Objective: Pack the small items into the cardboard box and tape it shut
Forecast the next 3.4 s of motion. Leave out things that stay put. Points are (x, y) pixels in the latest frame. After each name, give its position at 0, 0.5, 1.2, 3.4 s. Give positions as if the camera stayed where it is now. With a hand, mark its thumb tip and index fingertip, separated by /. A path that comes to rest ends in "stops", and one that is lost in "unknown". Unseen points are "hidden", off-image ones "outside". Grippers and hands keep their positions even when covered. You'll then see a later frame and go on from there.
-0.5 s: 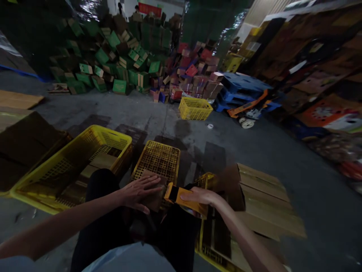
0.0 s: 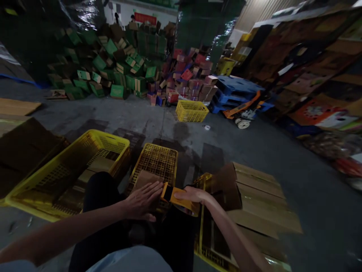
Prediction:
yellow tape dispenser: (185, 201) (188, 203) (175, 200) (156, 191)

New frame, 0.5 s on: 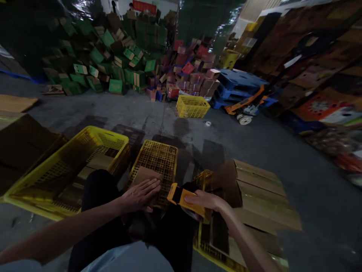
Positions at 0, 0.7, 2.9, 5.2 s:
small brown cardboard box: (146, 185) hidden (148, 193) (147, 189)
yellow tape dispenser: (187, 202) (175, 199) (155, 189) (165, 194)
right hand: (184, 198)/(191, 206) (169, 195)/(177, 203) (148, 187)/(157, 190) (160, 191)/(167, 198)

